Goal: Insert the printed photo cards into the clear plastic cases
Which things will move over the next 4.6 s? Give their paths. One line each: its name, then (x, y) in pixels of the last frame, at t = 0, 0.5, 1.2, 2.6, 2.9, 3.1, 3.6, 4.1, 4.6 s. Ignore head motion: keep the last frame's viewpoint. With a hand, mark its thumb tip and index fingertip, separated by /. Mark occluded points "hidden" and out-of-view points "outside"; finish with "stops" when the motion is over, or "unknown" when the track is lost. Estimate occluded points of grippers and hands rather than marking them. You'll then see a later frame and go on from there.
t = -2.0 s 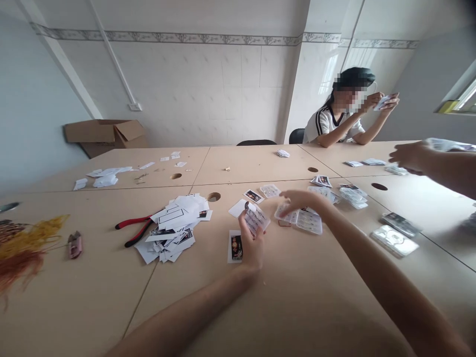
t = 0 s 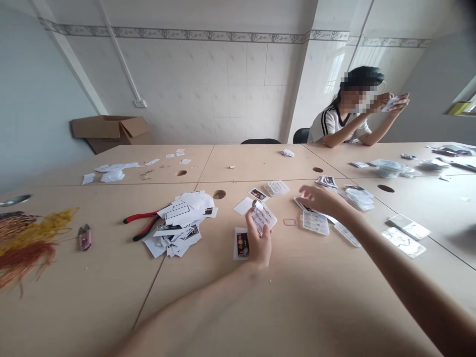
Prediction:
clear plastic case: (315, 223) (296, 215) (279, 185) stops
clear plastic case: hidden hidden hidden (321, 182) (329, 178) (322, 190) (318, 188) (332, 189) (324, 188)
right hand: (297, 201)/(296, 195) (290, 219)/(289, 207) (307, 200)/(319, 187) (315, 192)/(318, 180) (327, 187)/(325, 174) (317, 199)/(318, 182) (313, 198)/(316, 182) (329, 192)/(334, 179) (318, 194)/(320, 182)

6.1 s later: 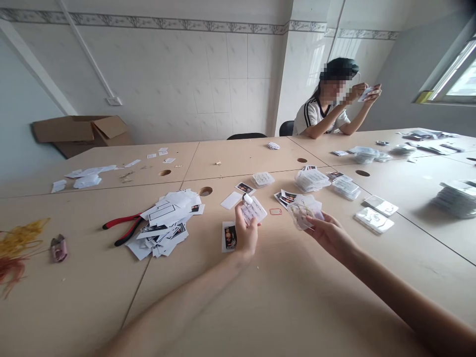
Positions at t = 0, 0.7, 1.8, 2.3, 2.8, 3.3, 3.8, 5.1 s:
clear plastic case: (306, 211) (281, 192) (261, 176) hidden hidden hidden hidden hidden
clear plastic case: (312, 177) (312, 177) (300, 159) (258, 176) (261, 174) (261, 174) hidden hidden
clear plastic case: hidden hidden (307, 179) (306, 179) (306, 178) (278, 161) (263, 169) (263, 169)
right hand: (309, 216)/(305, 208) (284, 188)/(282, 190) (294, 170)/(297, 155) (262, 176)/(254, 171) (301, 181)/(302, 176) (271, 166)/(275, 153) (293, 183)/(295, 170) (350, 220)/(356, 216)

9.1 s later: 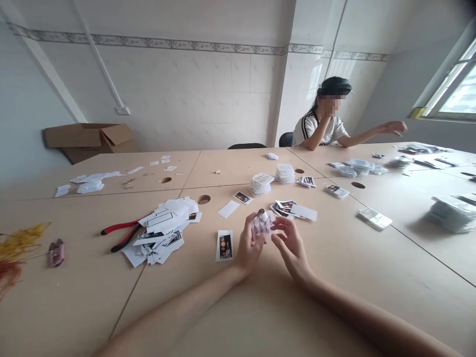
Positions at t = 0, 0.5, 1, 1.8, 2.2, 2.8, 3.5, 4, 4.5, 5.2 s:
clear plastic case: (261, 227) (275, 236) (278, 240) (275, 233) (276, 235) (276, 240) stops
printed photo card: (263, 214) (282, 222) (287, 230) (289, 229) (288, 229) (286, 235) stops
left hand: (264, 234)/(258, 213) (274, 244)/(278, 223) (279, 248)/(283, 227) (283, 246)/(276, 220) (285, 250)/(280, 221) (290, 251)/(284, 226) (288, 253)/(284, 224) (286, 253)/(283, 223) stops
right hand: (274, 238)/(276, 224) (286, 229)/(286, 225) (288, 231)/(288, 232) (283, 228)/(286, 232) (284, 228)/(285, 220) (277, 231)/(280, 235) stops

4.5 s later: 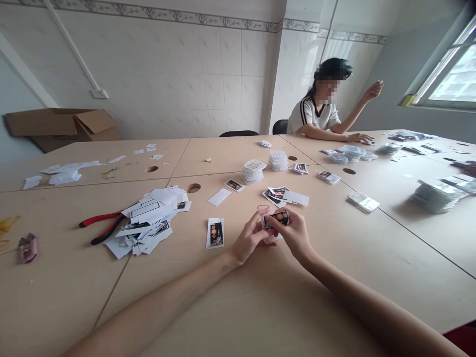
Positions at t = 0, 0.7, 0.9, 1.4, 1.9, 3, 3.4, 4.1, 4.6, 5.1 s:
printed photo card: (277, 219) (277, 219) (277, 219) (278, 219) (276, 219) (276, 219) (274, 220) (268, 223) (265, 221) (263, 221)
left hand: (273, 233)/(274, 210) (274, 236)/(273, 208) (274, 235)/(274, 209) (274, 235)/(274, 210) (273, 235)/(275, 210) (272, 227)/(275, 209) (269, 221)/(274, 211) (257, 218)/(266, 216) (254, 217)/(263, 216) (253, 217)/(262, 217)
right hand: (269, 218)/(273, 222) (268, 217)/(274, 222) (268, 217)/(274, 222) (269, 217)/(273, 221) (268, 217)/(273, 221) (268, 218)/(271, 221) (268, 217)/(270, 222) (268, 220)/(261, 221) (268, 218)/(273, 230) (269, 218)/(274, 229)

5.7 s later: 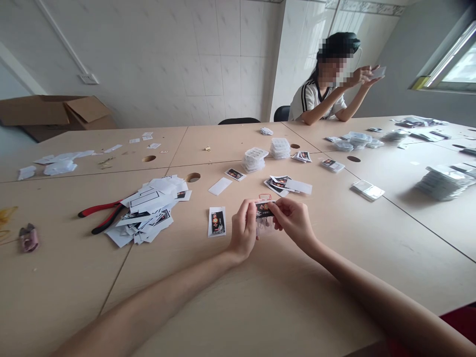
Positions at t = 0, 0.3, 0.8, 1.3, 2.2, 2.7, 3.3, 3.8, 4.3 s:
clear plastic case: (265, 220) (265, 220) (268, 219) (273, 221) (270, 223) (268, 226) (272, 223) (273, 221) (280, 216)
printed photo card: (264, 209) (264, 209) (266, 208) (273, 208) (270, 214) (267, 218) (274, 210) (272, 212) (280, 216)
left hand: (255, 205)/(265, 202) (256, 206)/(264, 203) (257, 207)/(264, 206) (265, 210)/(268, 217) (267, 209)/(265, 215) (270, 211)/(263, 217) (268, 212)/(270, 218) (265, 210)/(266, 218) (281, 223)/(283, 218)
right hand: (271, 204)/(273, 216) (270, 205)/(275, 216) (271, 201)/(271, 213) (269, 208)/(266, 210) (271, 207)/(268, 215) (275, 205)/(272, 220) (270, 211)/(268, 210) (277, 201)/(266, 208) (277, 207)/(287, 210)

